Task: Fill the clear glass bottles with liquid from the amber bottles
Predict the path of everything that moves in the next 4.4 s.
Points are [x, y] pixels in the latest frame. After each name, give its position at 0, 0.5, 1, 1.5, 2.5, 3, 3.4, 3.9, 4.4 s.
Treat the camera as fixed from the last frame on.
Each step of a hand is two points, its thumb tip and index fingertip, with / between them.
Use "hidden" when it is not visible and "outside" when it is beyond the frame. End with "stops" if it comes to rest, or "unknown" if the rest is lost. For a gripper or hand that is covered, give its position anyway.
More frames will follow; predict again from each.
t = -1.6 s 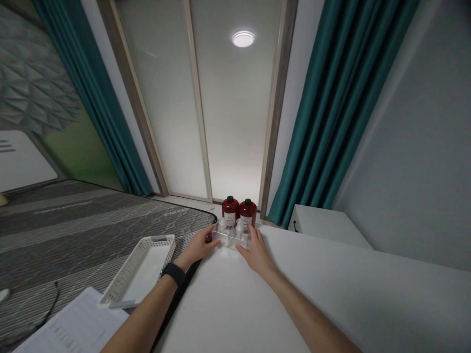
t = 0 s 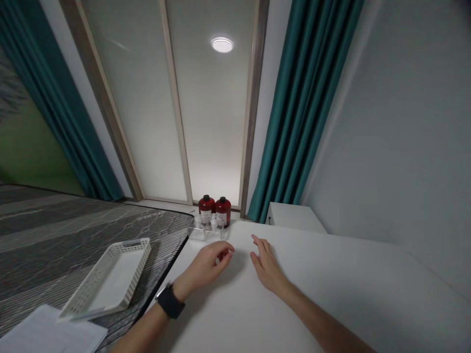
clear square glass bottle: [214, 234] [214, 234] [214, 234] [214, 234] [214, 234] [214, 234] [214, 234] [215, 231] [226, 241]
white pump top with tube: [213, 223] [213, 223] [213, 223] [213, 223] [213, 223] [213, 223] [213, 223] [214, 221] [224, 230]
left hand: [230, 253]/[234, 253] [253, 269]/[256, 273] [254, 280]/[260, 285] [253, 282]/[260, 286] [252, 283]/[259, 287] [252, 285]/[260, 290] [211, 238]/[214, 241] [193, 232]/[197, 233] [207, 234]/[211, 237]
right hand: [254, 253]/[250, 237] [282, 268]/[276, 259] [285, 271]/[281, 281] [280, 279]/[277, 287] [280, 279]/[277, 287] [281, 283]/[275, 286] [258, 272]/[248, 268] [216, 235]/[217, 224] [228, 248]/[229, 238]

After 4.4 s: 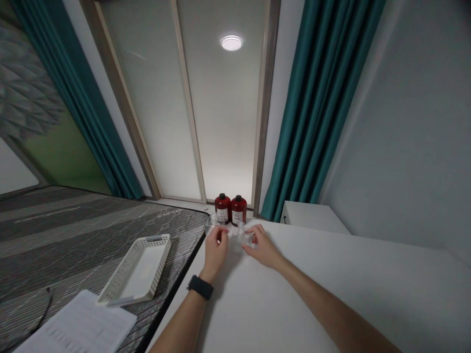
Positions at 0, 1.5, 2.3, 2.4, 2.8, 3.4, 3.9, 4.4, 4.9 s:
clear square glass bottle: [244, 239] [294, 290] [298, 293] stops
white pump top with tube: [241, 228] [290, 274] [301, 282] stops
left hand: [225, 232]/[228, 234] [288, 301]/[283, 262] [297, 307]/[287, 275] [296, 311]/[288, 277] [293, 316]/[289, 279] stops
right hand: [245, 246]/[246, 236] [315, 283]/[310, 292] [292, 287]/[291, 275] [293, 289]/[290, 279] [301, 291]/[295, 274] [293, 303]/[294, 260] [300, 301]/[297, 259] [297, 298]/[296, 257] [302, 300]/[299, 263]

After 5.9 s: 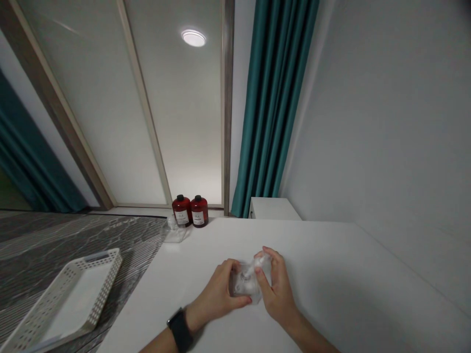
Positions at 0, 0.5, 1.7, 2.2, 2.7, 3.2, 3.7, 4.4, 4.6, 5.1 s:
white pump top with tube: [257, 263] [269, 257] [289, 242] [290, 244] [293, 247] [292, 244] stops
small black bottle cap: [198, 198] [198, 198] [198, 198] [198, 198] [198, 198] [198, 198] [198, 198] [198, 198] [198, 198] [204, 207]
left hand: [246, 301]/[242, 273] [245, 301]/[241, 273] [241, 294]/[242, 270] [241, 294]/[242, 267] [242, 295]/[243, 268] [241, 294]/[241, 267] [245, 299]/[242, 268] [207, 236]/[210, 230] [201, 214]/[203, 207] [196, 215]/[202, 200]
right hand: [258, 268]/[261, 251] [270, 257]/[276, 245] [292, 245]/[291, 241] [292, 254]/[289, 240] [297, 257]/[288, 243] [293, 249]/[286, 238] [257, 289]/[250, 254] [255, 290]/[249, 258] [252, 289]/[246, 261] [253, 290]/[245, 265]

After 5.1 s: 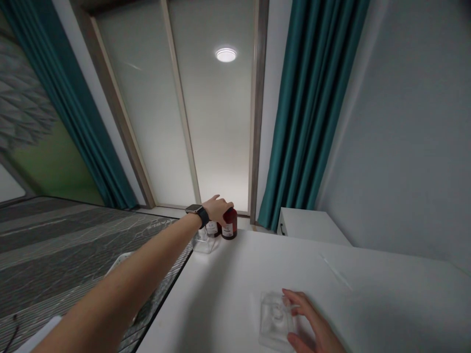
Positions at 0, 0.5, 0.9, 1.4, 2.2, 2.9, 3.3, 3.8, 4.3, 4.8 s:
amber bottle with white label: [229, 225] [242, 245] [252, 266] [251, 269] [250, 272] stops
small black bottle cap: [235, 218] [243, 232] [252, 246] [250, 248] stops
left hand: [226, 226]/[232, 211] [240, 248]/[247, 228] [254, 269]/[256, 246] [252, 272]/[250, 243] [253, 272]/[249, 246] [252, 275]/[253, 249] [253, 276]/[253, 248] [249, 262]/[255, 249] [248, 263]/[248, 254] [248, 263]/[248, 254]
right hand: [294, 335]/[282, 296] [292, 336]/[282, 295] [291, 333]/[278, 301] outside/[279, 305] [257, 253]/[250, 244] [251, 255]/[248, 248] [253, 260]/[250, 242] [256, 262]/[253, 247] [254, 257]/[248, 245] [255, 259]/[251, 237]

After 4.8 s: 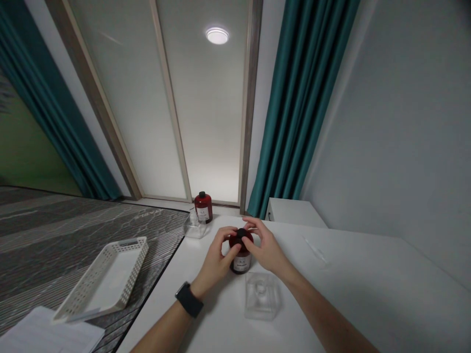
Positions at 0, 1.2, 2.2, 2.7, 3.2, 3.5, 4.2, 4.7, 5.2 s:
amber bottle with white label: [241, 252] [240, 252] [241, 252] [241, 252] [242, 252] [244, 252] [241, 251] [241, 251] [253, 247]
small black bottle cap: [241, 232] [241, 232] [244, 228] [264, 232] [285, 255] [282, 255] [282, 256] hidden hidden
right hand: [244, 239]/[241, 220] [244, 238]/[242, 217] [245, 230]/[247, 226] [265, 233]/[265, 227] [285, 261]/[281, 254] [286, 260]/[284, 259] [283, 250]/[278, 248] [247, 249]/[243, 230] [253, 246]/[255, 226]

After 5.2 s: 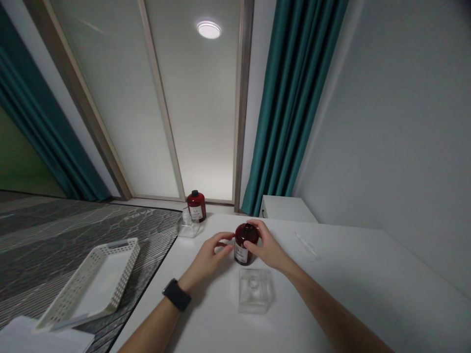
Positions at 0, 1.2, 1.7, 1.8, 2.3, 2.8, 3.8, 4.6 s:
clear square glass bottle: [255, 289] [235, 270] [235, 268] [235, 268] [236, 268] [238, 268] [239, 269] [242, 271]
amber bottle with white label: [246, 244] [271, 267] [271, 273] [269, 273] [266, 271] [267, 271] [267, 273] [273, 274]
left hand: [232, 245]/[235, 237] [219, 284]/[232, 257] [232, 281]/[235, 257] [232, 281]/[234, 257] [233, 281]/[235, 257] [238, 286]/[238, 254] [239, 285]/[238, 257] [242, 289]/[240, 251]
right hand: [246, 243]/[248, 223] [276, 269]/[268, 243] [267, 279]/[275, 246] [271, 277]/[274, 246] [268, 281]/[271, 245] [256, 285]/[267, 247] [254, 288]/[267, 246] [264, 287]/[268, 247]

